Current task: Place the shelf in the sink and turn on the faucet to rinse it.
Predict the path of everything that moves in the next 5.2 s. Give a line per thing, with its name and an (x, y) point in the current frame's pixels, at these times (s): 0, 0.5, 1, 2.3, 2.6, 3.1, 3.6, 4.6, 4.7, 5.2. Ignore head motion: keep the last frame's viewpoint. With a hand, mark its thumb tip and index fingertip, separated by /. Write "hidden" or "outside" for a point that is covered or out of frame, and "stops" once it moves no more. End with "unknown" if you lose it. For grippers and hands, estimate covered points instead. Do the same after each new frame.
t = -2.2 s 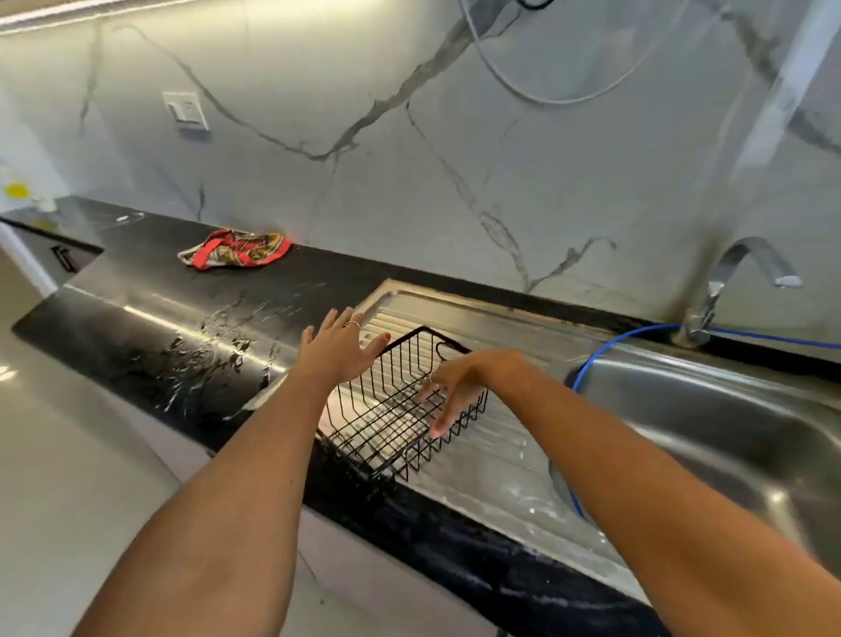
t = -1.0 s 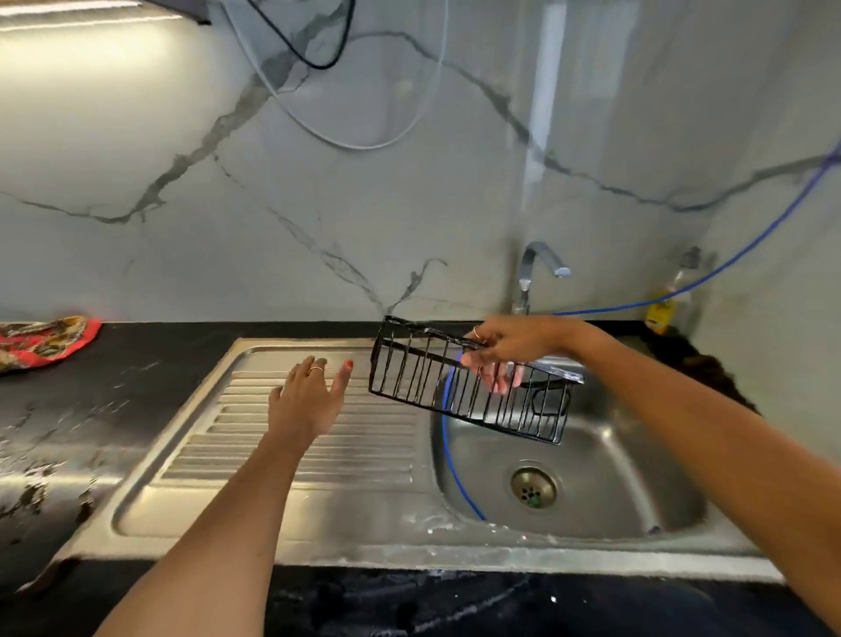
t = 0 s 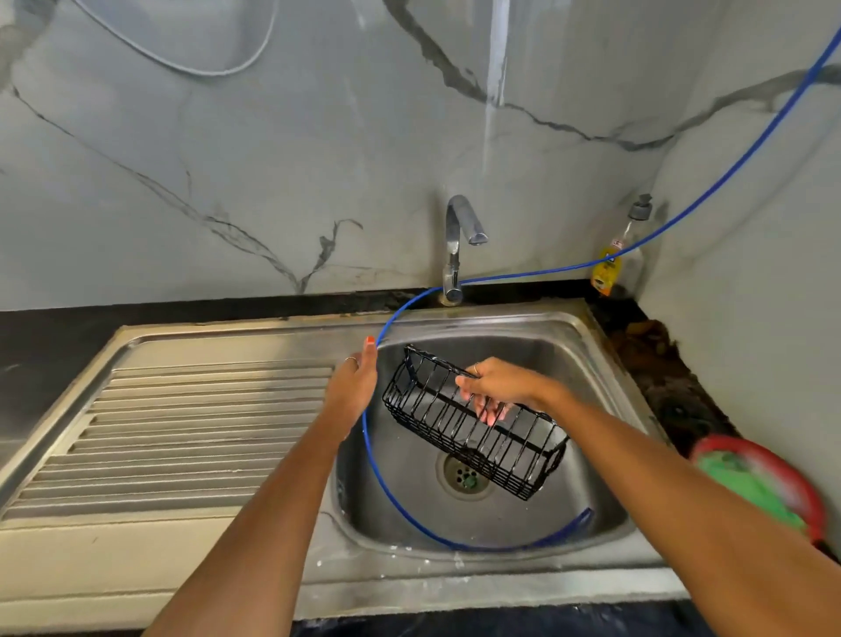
black wire shelf basket: (473, 424) (481, 441) (486, 443) (486, 443) (487, 441) (486, 431) (474, 419) stops
left hand: (371, 336)/(383, 370) (386, 327)/(389, 349) (393, 327)/(396, 353) (429, 369)/(417, 365) (477, 480)/(490, 423) (439, 432)/(490, 404) (416, 412)/(476, 394) (487, 388)/(417, 360) (488, 388)/(419, 360) (488, 402)/(420, 360)
right hand: (457, 379)/(465, 399) (464, 407)/(472, 423) (461, 368)/(470, 374) (431, 279)/(436, 312) (428, 310)/(452, 337) (437, 302)/(453, 324) (441, 303)/(462, 326) (432, 313)/(438, 333) (431, 318)/(438, 338) (477, 399)/(462, 369)

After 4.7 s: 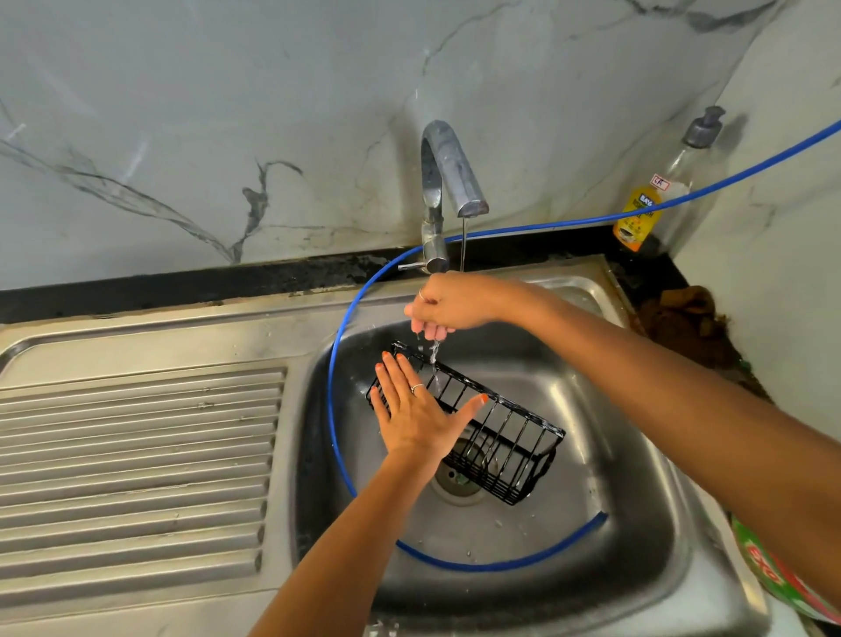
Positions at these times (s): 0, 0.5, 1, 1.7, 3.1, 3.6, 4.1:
black wire shelf basket: (468, 423) (462, 422) (459, 422) (454, 401) (440, 398) (484, 396) (501, 402)
left hand: (486, 392)/(394, 353) (485, 407)/(396, 351) (489, 404)/(397, 353) (450, 382)/(426, 333) (435, 258)/(455, 315) (463, 352)/(481, 403) (409, 335)/(474, 407)
right hand: (406, 307)/(418, 330) (472, 411)/(451, 368) (525, 424)/(516, 394) (489, 357)/(514, 387) (452, 260)/(464, 279) (451, 257)/(457, 267) (427, 263)/(441, 281)

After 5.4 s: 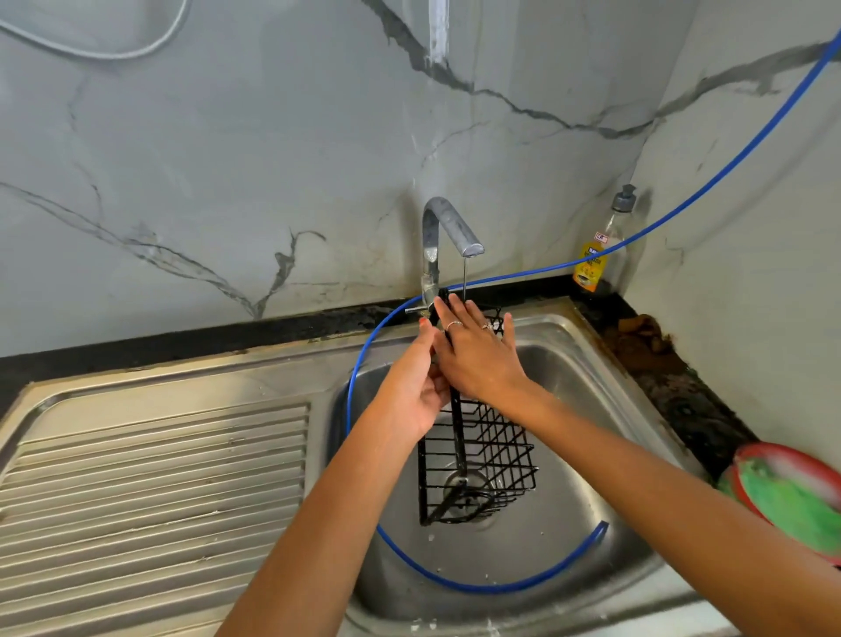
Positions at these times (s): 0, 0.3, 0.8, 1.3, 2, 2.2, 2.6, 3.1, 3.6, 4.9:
black wire shelf basket: (476, 427) (463, 416) (459, 410) (468, 405) (485, 398) (484, 399) (464, 418) (456, 422) (458, 420) (458, 439)
left hand: (427, 320)/(452, 335) (433, 319)/(452, 339) (429, 334)/(464, 358) (428, 307)/(473, 363) (469, 302)/(486, 303) (466, 305)/(485, 308) (441, 328)/(459, 329) (427, 328)/(456, 318) (436, 341)/(453, 340) (439, 365)/(458, 359)
right hand: (434, 329)/(437, 298) (423, 284)/(434, 290) (425, 286)/(451, 300) (449, 307)/(485, 309) (465, 334)/(486, 356) (477, 322)/(486, 312) (433, 290)/(429, 292) (404, 308)/(420, 342) (417, 286)/(410, 291) (422, 327)/(439, 362)

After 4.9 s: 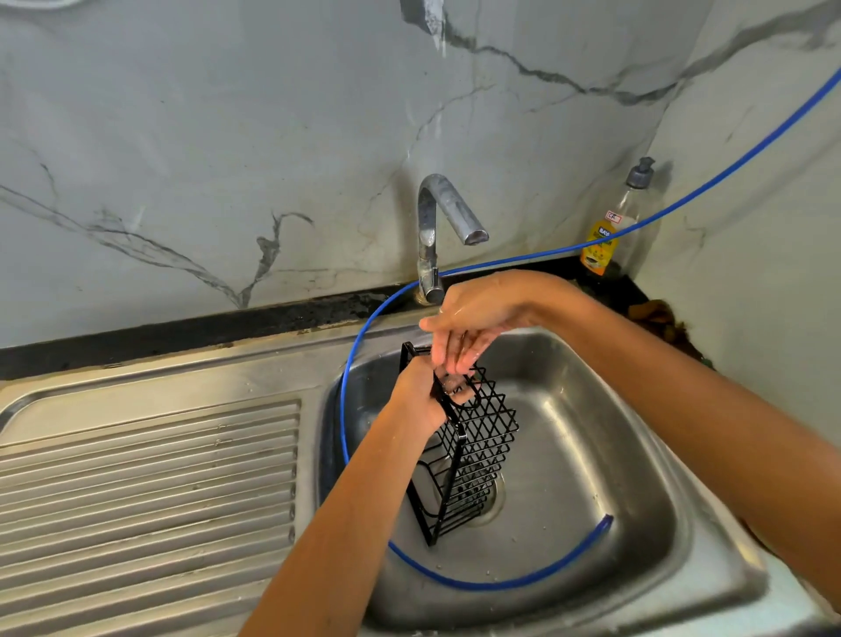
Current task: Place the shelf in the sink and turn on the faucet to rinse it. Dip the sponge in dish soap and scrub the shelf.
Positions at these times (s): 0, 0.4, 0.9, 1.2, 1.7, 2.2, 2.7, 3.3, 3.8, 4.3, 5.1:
black wire shelf basket: (460, 440) (476, 458) (496, 479) (502, 479) (501, 467) (507, 465) (511, 469) (500, 467) (504, 466) (506, 459) hidden
green sponge: (800, 496) (800, 496) (800, 496) (800, 496) (780, 494) hidden hidden outside outside (633, 386) (451, 366)
left hand: (439, 361)/(460, 354) (469, 377)/(485, 383) (509, 407)/(517, 409) (510, 410)/(512, 410) (487, 408)/(502, 407) (493, 408)/(505, 404) (495, 410)/(509, 406) (483, 410)/(493, 403) (489, 411)/(497, 402) (485, 411)/(457, 371) unknown
right hand: (420, 324)/(439, 361) (447, 314)/(457, 353) (506, 371)/(510, 394) (607, 445)/(595, 436) outside/(812, 490) (793, 513)/(767, 467) (797, 515)/(776, 478) outside outside (647, 400)/(639, 357) (463, 376)/(451, 342)

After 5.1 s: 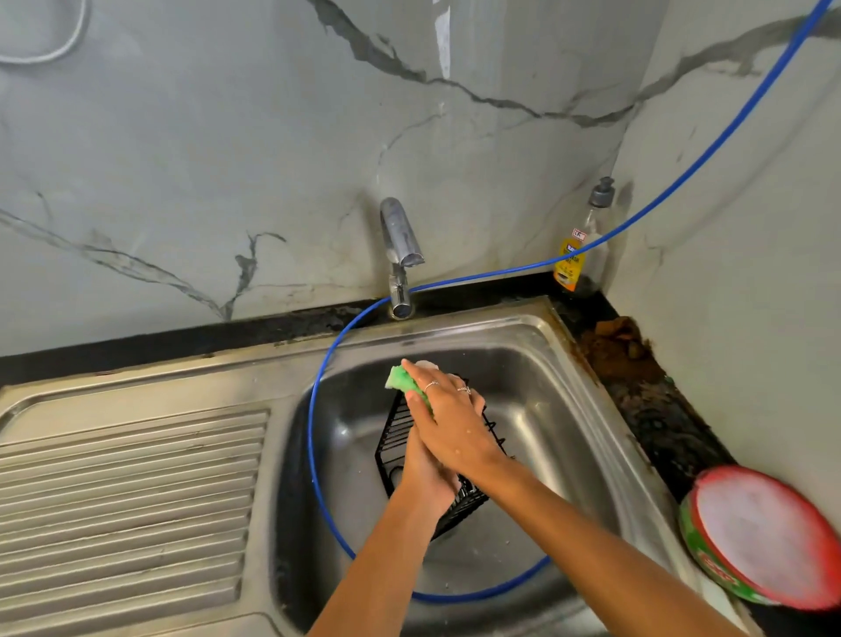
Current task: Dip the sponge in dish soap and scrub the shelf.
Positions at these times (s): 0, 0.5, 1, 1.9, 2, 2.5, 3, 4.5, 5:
black wire shelf basket: hidden hidden (425, 460) (428, 468) (430, 468) (422, 471) (411, 476) (360, 509) (364, 501)
green sponge: (410, 380) (427, 436) (401, 421) (433, 423) (422, 396) (446, 444) (435, 441) (421, 455) (413, 438)
right hand: (412, 390)/(404, 356) (441, 459)/(421, 430) (420, 455)/(398, 425) (450, 426)/(436, 407) (432, 389)/(417, 378) (456, 453)/(439, 440) (448, 456)/(434, 437) (433, 470)/(425, 458) (423, 453)/(420, 436)

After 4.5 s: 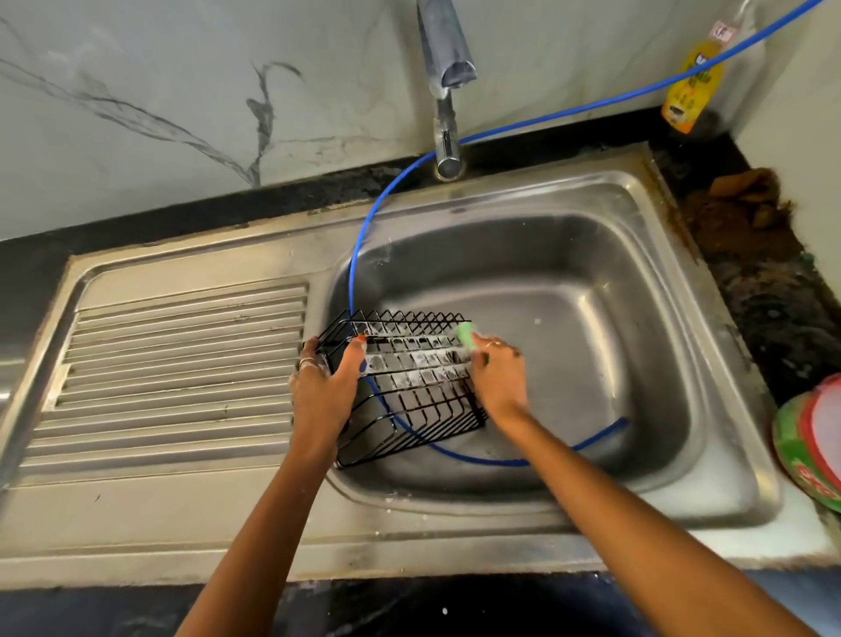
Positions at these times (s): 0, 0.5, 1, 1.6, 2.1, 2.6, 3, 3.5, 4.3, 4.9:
black wire shelf basket: (401, 385) (404, 379) (394, 379) (402, 378) (406, 377) (399, 386) (413, 357) (395, 345) (402, 332) (400, 340)
green sponge: (467, 336) (459, 319) (435, 316) (486, 368) (446, 368) (448, 375) (539, 336) (432, 305) (474, 302) (409, 295)
left hand: (363, 332)/(334, 334) (380, 326)/(339, 322) (377, 327)/(326, 313) (389, 320)/(333, 310) (396, 317)/(339, 308) (397, 351)/(313, 313) (423, 387)/(369, 249) (408, 403)/(374, 266) (372, 384)/(360, 252) (372, 389)/(360, 251)
right hand: (479, 351)/(471, 338) (469, 333)/(467, 316) (454, 342)/(432, 308) (499, 384)/(490, 361) (462, 392)/(452, 363) (459, 394)/(452, 362) (544, 330)/(534, 298) (441, 340)/(423, 293) (486, 320)/(476, 298) (410, 307)/(398, 292)

